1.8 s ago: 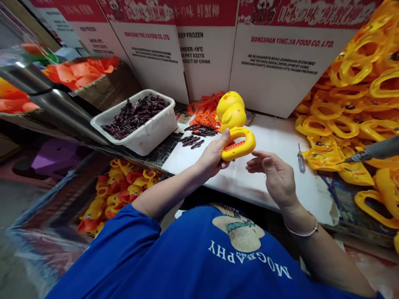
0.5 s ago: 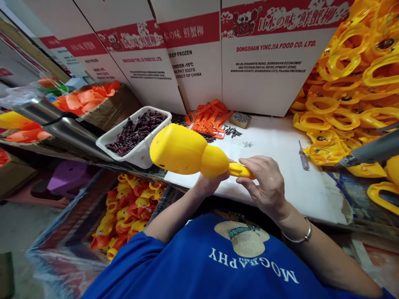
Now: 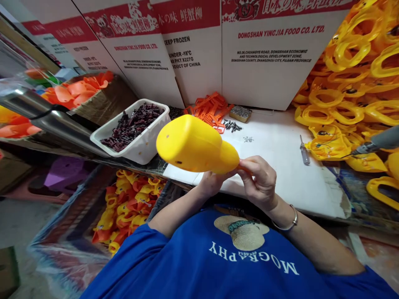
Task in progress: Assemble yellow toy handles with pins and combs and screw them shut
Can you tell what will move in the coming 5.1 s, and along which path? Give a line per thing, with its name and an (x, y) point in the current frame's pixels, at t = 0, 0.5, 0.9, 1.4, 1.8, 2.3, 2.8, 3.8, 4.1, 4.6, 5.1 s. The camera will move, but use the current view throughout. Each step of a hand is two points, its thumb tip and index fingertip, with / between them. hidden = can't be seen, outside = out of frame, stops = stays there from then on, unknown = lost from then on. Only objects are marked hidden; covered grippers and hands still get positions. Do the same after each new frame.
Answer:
yellow duck toy with loop handle: (204, 149) (197, 151) (208, 132) (213, 141) (238, 157) (241, 169) (249, 171) (249, 165) stops
left hand: (236, 171)/(231, 162) (219, 160)/(222, 154) (235, 141)/(232, 139) (236, 137)/(238, 142) (190, 145)/(213, 143) (241, 196)/(227, 153) (228, 188)/(233, 157) (238, 178)/(231, 153) stops
right hand: (240, 171)/(232, 162) (240, 170)/(238, 162) (250, 148)/(244, 144) (242, 161)/(240, 148) (279, 190)/(265, 192) (284, 178)/(300, 156) (275, 181)/(272, 176) (260, 142)/(259, 145) (252, 140)/(253, 143) (256, 141)/(255, 143) (259, 140)/(258, 142)

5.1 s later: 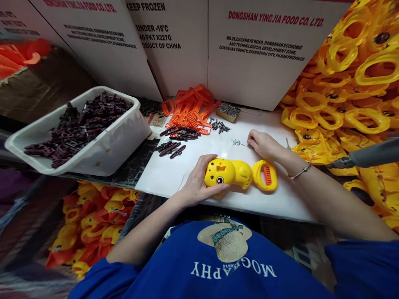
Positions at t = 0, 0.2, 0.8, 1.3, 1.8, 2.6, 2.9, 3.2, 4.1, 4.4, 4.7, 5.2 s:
right hand: (248, 141)/(246, 143) (249, 144)/(245, 145) (237, 147)/(238, 152) (225, 160)/(230, 164) (225, 151)/(226, 156) (208, 172)/(213, 173) (221, 148)/(221, 149) (243, 141)/(241, 142) (241, 141)/(237, 144) (244, 142)/(241, 145) (244, 144)/(241, 147) (242, 140)/(239, 142)

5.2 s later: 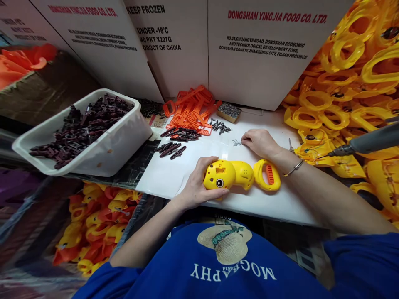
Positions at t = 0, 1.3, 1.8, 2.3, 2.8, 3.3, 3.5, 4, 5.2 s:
right hand: (243, 140)/(240, 143) (245, 164)/(245, 170) (250, 162)/(245, 166) (251, 182)/(250, 186) (247, 180)/(252, 184) (253, 149)/(252, 152) (242, 144)/(239, 147) stops

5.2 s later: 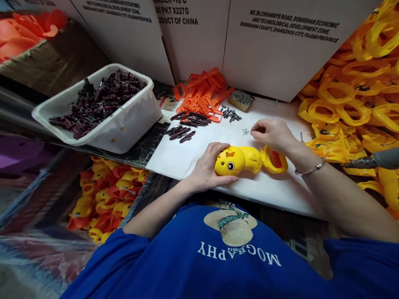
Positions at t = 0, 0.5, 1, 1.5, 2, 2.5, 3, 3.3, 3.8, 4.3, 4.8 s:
yellow duck toy with loop handle: (250, 159) (249, 158) (250, 157) (248, 163) (248, 162) (242, 162) stops
left hand: (237, 180)/(232, 147) (236, 179)/(231, 147) (236, 179)/(229, 148) (232, 179)/(228, 151) (233, 179)/(229, 151) (226, 179)/(222, 152) (224, 179)/(220, 151) stops
right hand: (254, 133)/(250, 135) (240, 172)/(238, 178) (250, 167)/(246, 169) (276, 144)/(277, 146) (264, 147)/(264, 147) (265, 139)/(261, 138) (251, 132)/(250, 134) (257, 133)/(254, 133) (256, 133)/(252, 134) (256, 129)/(253, 131) (279, 158)/(278, 162)

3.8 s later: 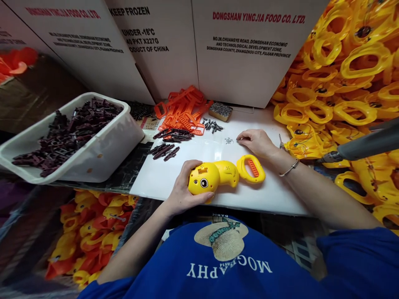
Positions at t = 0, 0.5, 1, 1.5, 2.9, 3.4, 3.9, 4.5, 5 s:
yellow duck toy with loop handle: (226, 174) (225, 173) (226, 174) (226, 174) (228, 174) (244, 176) stops
gray electric screwdriver: (369, 145) (369, 145) (369, 145) (369, 145) outside outside outside (389, 142) (360, 125)
left hand: (211, 193)/(203, 165) (211, 193)/(203, 165) (212, 192)/(203, 165) (212, 192)/(204, 165) (213, 192)/(206, 166) (228, 194)/(223, 166) stops
right hand: (239, 141)/(236, 142) (239, 137)/(236, 139) (264, 163)/(263, 167) (263, 163)/(263, 164) outside (339, 137)/(336, 132) (328, 140)/(322, 138) (308, 144)/(313, 147) unknown

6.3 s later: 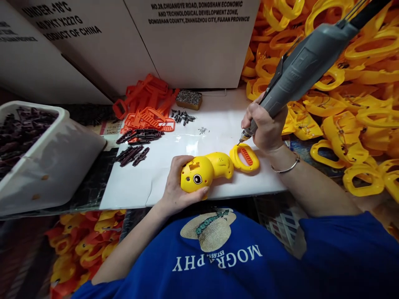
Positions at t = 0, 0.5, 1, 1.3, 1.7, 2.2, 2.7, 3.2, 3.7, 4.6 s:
gray electric screwdriver: (295, 76) (359, 132) (342, 136) (345, 136) (375, 137) (355, 143) hidden hidden (360, 133) (340, 128)
left hand: (206, 186)/(195, 161) (207, 187)/(195, 162) (208, 188)/(195, 161) (209, 189)/(197, 161) (228, 184)/(230, 164) (230, 176)/(226, 177) (228, 175)/(223, 177) (226, 175)/(223, 175) (221, 178)/(224, 160) (221, 178)/(223, 161)
right hand: (250, 102)/(253, 101) (291, 138)/(303, 122) (286, 145)/(294, 128) (291, 142)/(305, 125) (351, 128)/(339, 110) (335, 142)/(315, 107) (312, 153)/(313, 120) (283, 174)/(296, 136) (298, 140)/(311, 127) (276, 146)/(288, 136)

